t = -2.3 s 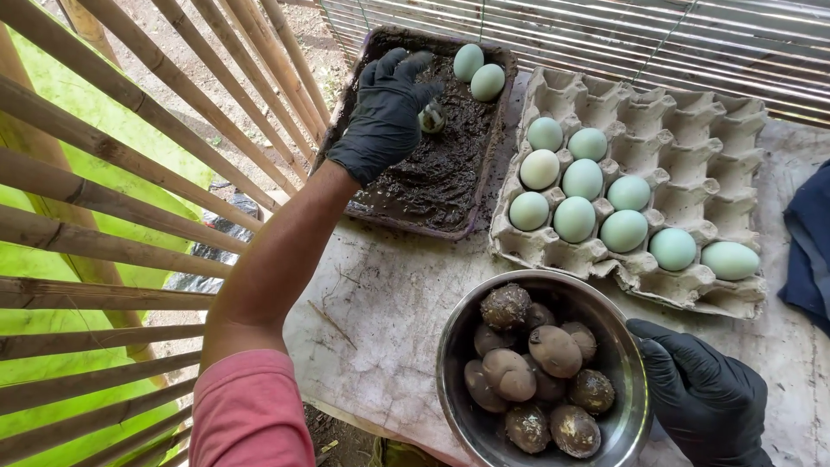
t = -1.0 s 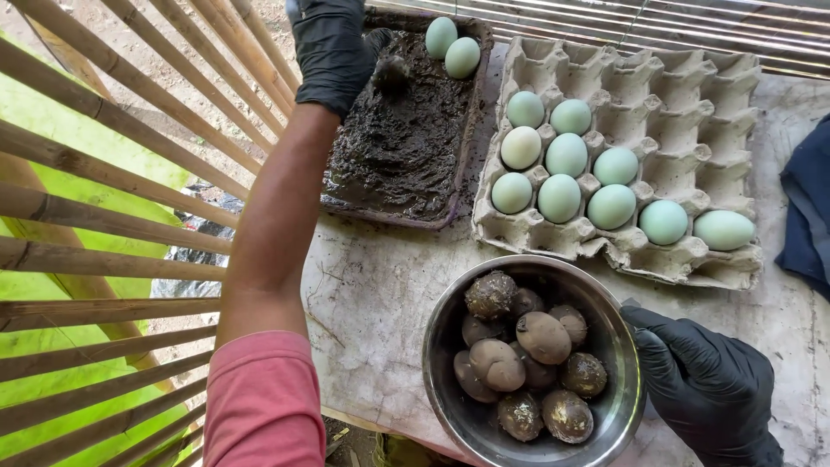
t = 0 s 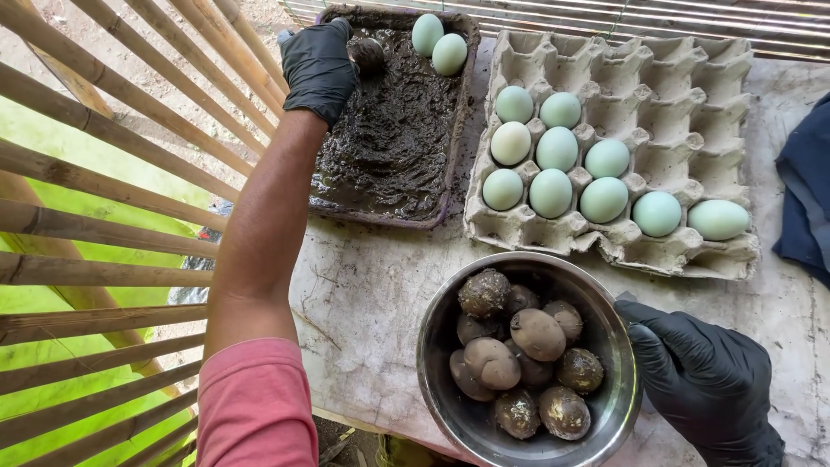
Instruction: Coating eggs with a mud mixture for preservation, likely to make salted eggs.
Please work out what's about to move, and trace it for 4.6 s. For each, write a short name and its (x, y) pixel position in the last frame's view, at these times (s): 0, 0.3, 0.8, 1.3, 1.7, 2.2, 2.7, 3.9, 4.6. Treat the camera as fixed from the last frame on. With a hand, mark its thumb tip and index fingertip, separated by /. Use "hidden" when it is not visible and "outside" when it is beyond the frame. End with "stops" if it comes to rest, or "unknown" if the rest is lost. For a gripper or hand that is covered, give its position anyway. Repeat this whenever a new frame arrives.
duck egg: (364, 56) (382, 39) (393, 33) (361, 46) (336, 56) (347, 68) (360, 77) (397, 65) (410, 69)
left hand: (353, 50)/(346, 44) (363, 31)/(369, 1) (371, 15)/(369, 25) (400, 27)/outside (314, 34)/(323, 47) (328, 65)/(346, 64) (341, 75)/(349, 66) (408, 75)/(379, 36) (418, 51)/(375, 28)

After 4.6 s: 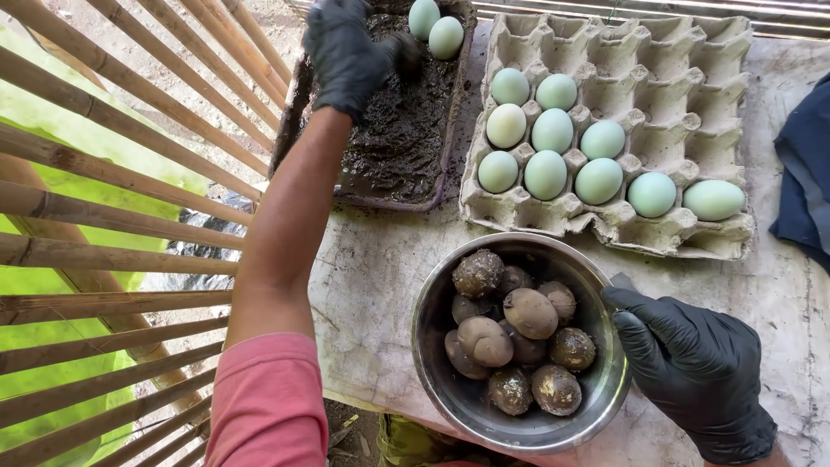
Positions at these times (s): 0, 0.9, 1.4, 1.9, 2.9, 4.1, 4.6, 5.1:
duck egg: (406, 54) (383, 19) hidden hidden (347, 47) (350, 71) hidden hidden
left hand: (413, 36)/(370, 14) (370, 20)/(352, 4) unknown

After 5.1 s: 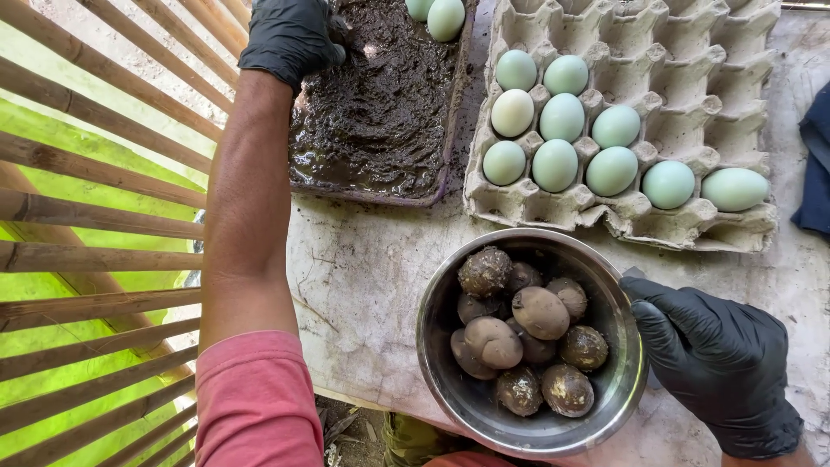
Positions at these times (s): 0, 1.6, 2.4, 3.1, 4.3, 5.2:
duck egg: (419, 5) (419, 5) (419, 5) hidden (323, 16) (326, 41)
right hand: (643, 301)/(634, 280) (665, 298)/(652, 284) (655, 303)/(647, 283) (669, 293)/(662, 272) (654, 301)/(646, 280) (643, 306)/(633, 284)

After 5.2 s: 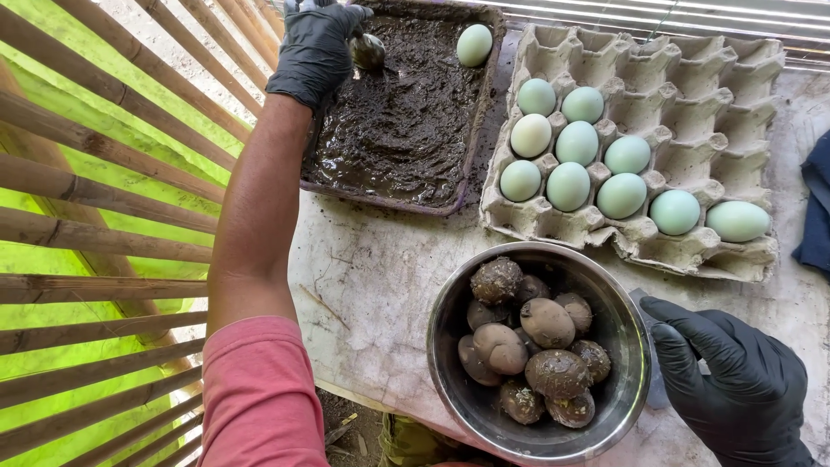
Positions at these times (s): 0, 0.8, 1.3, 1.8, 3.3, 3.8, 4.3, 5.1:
duck egg: (368, 53) (377, 82) (367, 29) (378, 27) (442, 30) hidden hidden (414, 93)
left hand: (340, 36)/(368, 16) (372, 81)/(383, 41) (374, 56)/(367, 1) (349, 37)/(358, 6) (415, 4)/(410, 8) unknown

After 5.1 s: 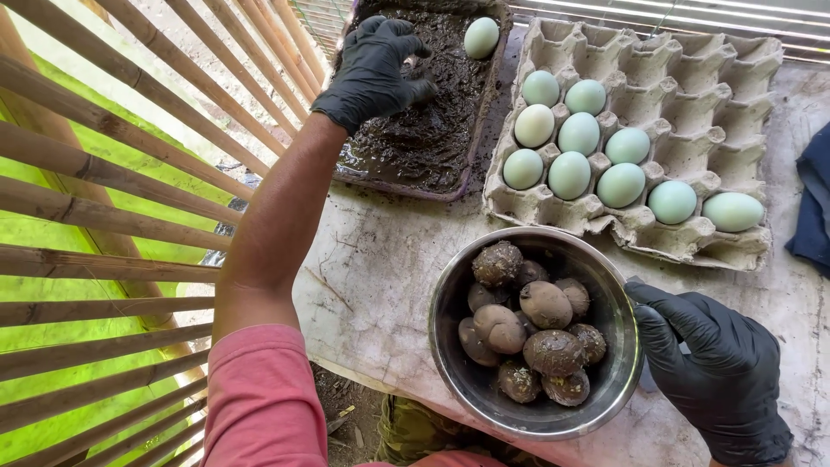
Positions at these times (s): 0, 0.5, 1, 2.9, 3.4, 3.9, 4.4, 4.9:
duck egg: (415, 86) (407, 77) (381, 53) hidden hidden hidden (449, 62) (452, 64)
left hand: (433, 84)/(428, 54) (398, 57)/(397, 34) (368, 24)/(377, 9) unknown

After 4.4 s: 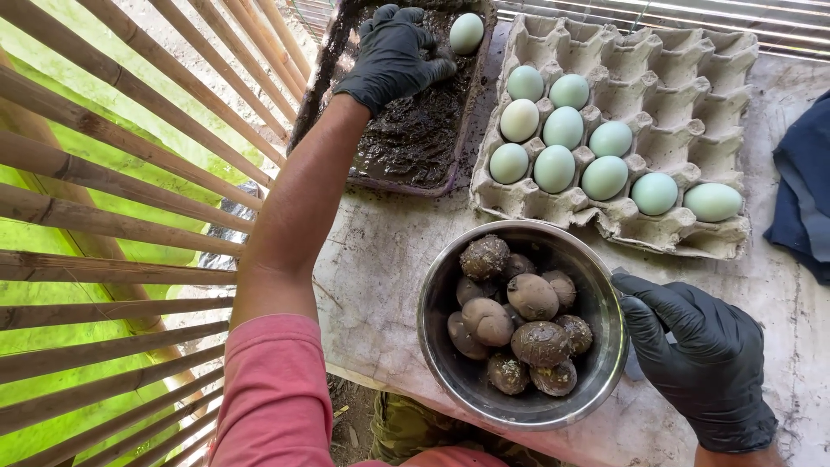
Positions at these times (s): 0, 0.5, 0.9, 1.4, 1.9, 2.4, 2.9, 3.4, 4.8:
duck egg: (440, 54) (442, 57) (431, 37) (406, 205) (499, 376) (499, 366) (487, 375) stops
left hand: (454, 65)/(436, 51) (447, 74)/(426, 29) (442, 59)/(423, 26) (402, 233)/(418, 189) (504, 395)/(502, 353) (481, 383)/(502, 345) (487, 386)/(511, 354) (321, 215)/(401, 154) (427, 49)/(454, 20)
right hand: (628, 299)/(624, 278) (627, 297)/(624, 278) (627, 295)/(627, 275) (620, 282)/(617, 269) (618, 285)/(608, 276) (620, 288)/(612, 280) (625, 287)/(616, 279) (630, 292)/(624, 280) (621, 300)/(616, 277)

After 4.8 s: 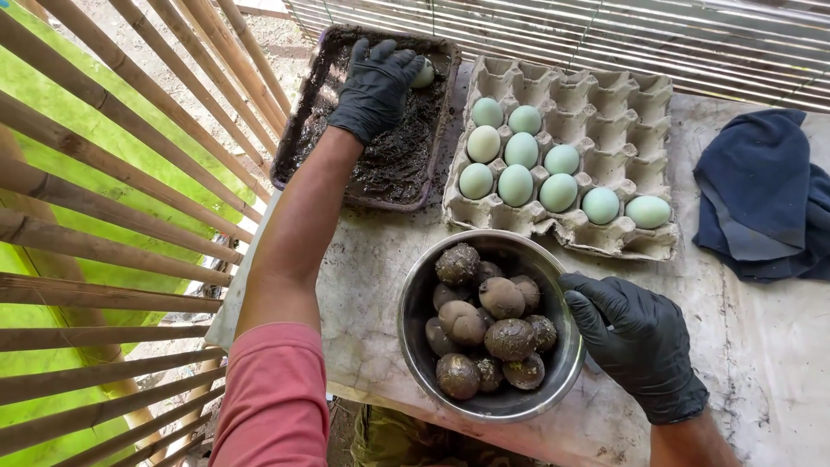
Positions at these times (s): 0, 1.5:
duck egg: (421, 73) (425, 56)
left hand: (395, 85)/(419, 61) (409, 54)/(413, 48)

